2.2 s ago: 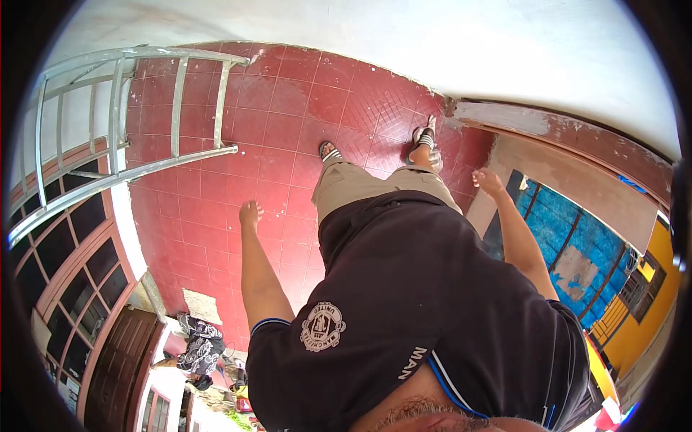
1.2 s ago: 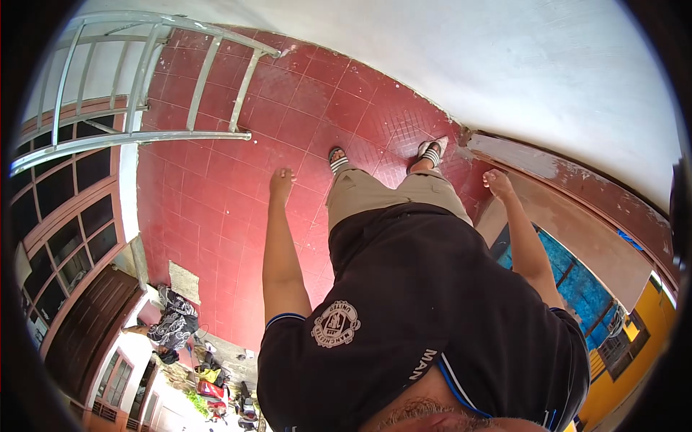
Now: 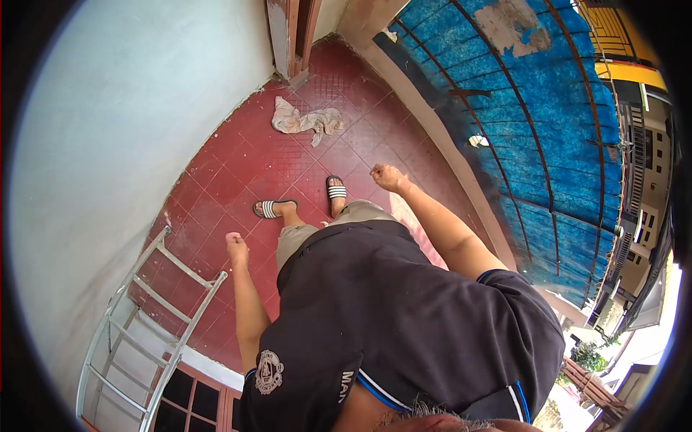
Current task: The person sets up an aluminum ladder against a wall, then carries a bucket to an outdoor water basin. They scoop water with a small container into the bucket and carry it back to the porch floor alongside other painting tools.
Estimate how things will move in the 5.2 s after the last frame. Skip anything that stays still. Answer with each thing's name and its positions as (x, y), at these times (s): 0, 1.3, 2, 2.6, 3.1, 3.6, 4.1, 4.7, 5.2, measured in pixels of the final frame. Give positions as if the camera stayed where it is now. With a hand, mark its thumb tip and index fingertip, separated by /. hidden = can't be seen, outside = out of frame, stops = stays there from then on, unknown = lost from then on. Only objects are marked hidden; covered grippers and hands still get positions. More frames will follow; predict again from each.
aluminum stepladder: (138, 348) (138, 348) (138, 348) (121, 377) (123, 378) (135, 385) (145, 391) (162, 405) (149, 411)
left hand: (238, 232)/(237, 234) (239, 342)/(241, 339) (153, 407)/(161, 410) (149, 408)/(156, 415) (151, 409)/(158, 416) (161, 418)/(167, 422) (168, 423)/(173, 427) (179, 424)/(183, 427) (152, 421)/(161, 429)
right hand: (374, 172)/(373, 171) (215, 197)/(216, 195) (106, 321)/(105, 316) (92, 370)/(88, 364) (94, 372)/(90, 366) (104, 380)/(99, 373) (111, 383)/(106, 376) (120, 389)/(114, 383) unknown

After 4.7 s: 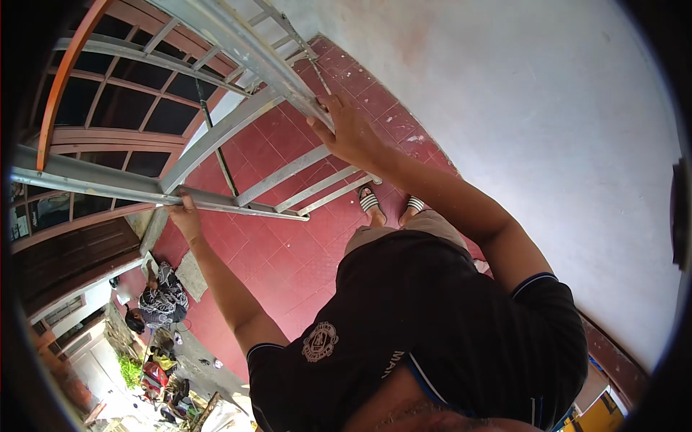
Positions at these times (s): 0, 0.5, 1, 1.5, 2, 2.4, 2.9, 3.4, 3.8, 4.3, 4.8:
aluminum stepladder: (214, 138) (216, 122) (236, 134) (215, 139) (232, 128) (215, 134) (213, 134) (213, 116) (202, 120) (241, 110) (232, 108)
beige floor rag: (481, 266) (481, 266) (481, 266) (481, 266) (481, 266) (481, 266) (457, 158) (444, 122) (416, 111) (374, 77) (409, 108)
left hand: (185, 185)/(175, 184) (222, 181)/(196, 194) (304, 104)/(267, 115) (301, 84)/(270, 103) (306, 92)/(275, 95) (298, 90)/(262, 100) (299, 87)/(266, 97) (289, 82)/(261, 89) (279, 93)/(254, 94) (273, 98)/(251, 96) (274, 102)/(231, 108)
right hand: (317, 117)/(328, 98) (604, 372)/(617, 368) (584, 400)/(595, 397) (601, 317)/(605, 310) (527, 218)/(523, 210) (512, 197)/(504, 190) (494, 175)/(485, 170) (430, 104)/(430, 109) (399, 77)/(401, 80) (409, 77)/(410, 81) (410, 89)/(411, 93)

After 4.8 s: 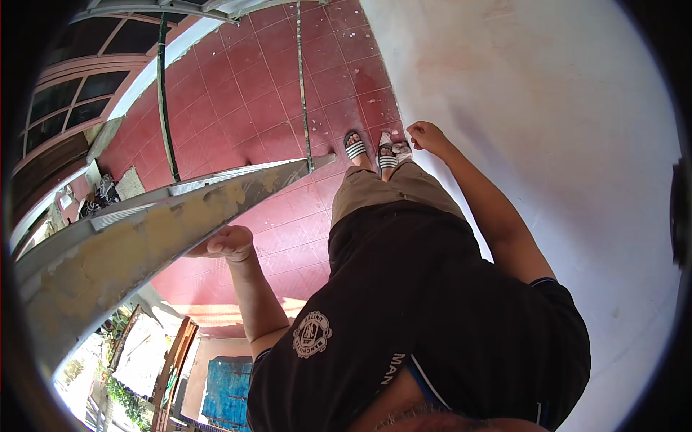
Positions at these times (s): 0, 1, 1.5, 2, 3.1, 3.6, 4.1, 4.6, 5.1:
aluminum stepladder: (157, 221) (146, 221) (144, 221) (142, 223) (114, 184) (126, 181) (136, 184) (142, 202) (123, 201)
beige floor rag: (397, 148) (406, 173) (394, 103) (408, 170) (440, 144) (433, 169) (388, 107) (402, 166) (401, 215)
left hand: (211, 243)/(156, 232) (207, 220)/(163, 239) (201, 233)/(164, 221) (202, 234)/(165, 219) (222, 260)/(173, 234) (214, 254)/(173, 234) (212, 235)/(175, 220) (203, 235)/(190, 217) (229, 248)/(195, 229)
right hand: (410, 128)/(409, 130) (410, 141)/(409, 143) (428, 142)/(425, 143) (416, 142)/(414, 143) outside/(423, 2) outside (441, 85)/(435, 86) (424, 147)/(421, 148) (436, 193)/(432, 192)

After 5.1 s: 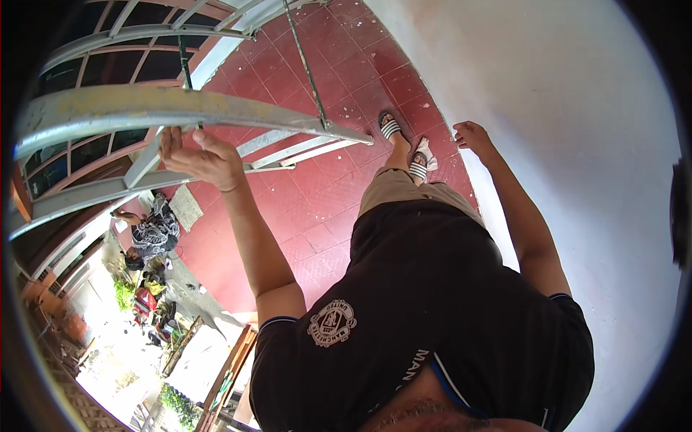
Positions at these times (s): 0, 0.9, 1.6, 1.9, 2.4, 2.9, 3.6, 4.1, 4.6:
aluminum stepladder: (149, 157) (186, 81) (186, 81) (186, 81) (186, 81) (186, 81) (186, 81) (185, 91) (198, 81)
beige floor rag: (427, 157) (371, 181) (325, 168) (347, 188) (359, 173) (348, 184) (279, 205) (231, 246) (234, 237)
left hand: (200, 126)/(182, 125) (215, 254)/(213, 248) (295, 253)/(306, 254) (282, 257)/(291, 255) (339, 281)/(351, 283) (259, 274)/(269, 272) (229, 256)/(237, 253) (122, 238)/(134, 213) (117, 212)/(135, 188)
right hand: (457, 124)/(454, 126) (351, 132)/(355, 132) (351, 138)/(356, 137) (357, 150)/(363, 149) (356, 152)/(360, 152) (340, 197)/(345, 194) (309, 188)/(319, 182) (185, 183)/(193, 148) (183, 139)/(188, 128)

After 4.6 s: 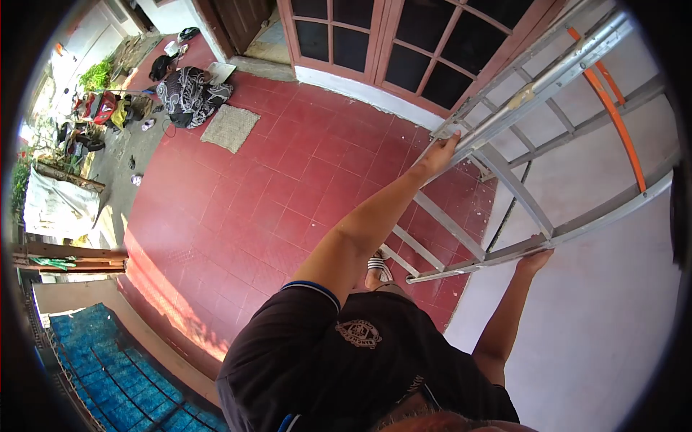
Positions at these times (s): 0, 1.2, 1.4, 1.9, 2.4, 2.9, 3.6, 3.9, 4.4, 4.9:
aluminum stepladder: (519, 189) (496, 188) (494, 188) (493, 187) (490, 180) (490, 177) (470, 158) (518, 191) (551, 210) (555, 178)
beige floor rag: (384, 257) (404, 262) (404, 262) (404, 262) (404, 262) (404, 262) (465, 334) (470, 335) (495, 337) (517, 284)
left hand: (458, 129)/(451, 141) (440, 139)/(452, 155) (438, 142)/(450, 157) (439, 140)/(450, 154) (439, 131)/(448, 136) (434, 126)/(442, 128) (440, 133)/(448, 142) (504, 219)/(484, 200) (566, 247)/(565, 232) (559, 236)/(546, 219)
right hand: (555, 241)/(547, 232) (552, 242)/(545, 233) (552, 243)/(544, 234) (553, 244)/(546, 231) (551, 243)/(544, 228) (552, 243)/(542, 231) (477, 360)/(469, 359) (478, 360)/(472, 361) (526, 318)/(521, 318) (543, 244)/(539, 248)

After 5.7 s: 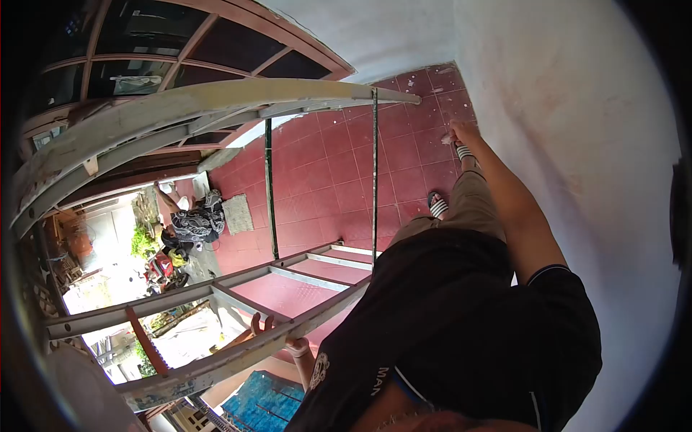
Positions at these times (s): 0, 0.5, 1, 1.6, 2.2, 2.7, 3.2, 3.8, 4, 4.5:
aluminum stepladder: (243, 216) (240, 170) (245, 154) (253, 134) (246, 106) (244, 100) (243, 109) (243, 114) (242, 115) (247, 119)
beige floor rag: (450, 140) (440, 79) (407, 37) outside outside (380, 8) (364, 12) (328, 13) (328, 17) (360, 38)
left hand: (292, 334)/(278, 318) (300, 293)/(290, 294) unknown
right hand: (450, 118)/(450, 129) (424, 30)/(425, 32) unknown

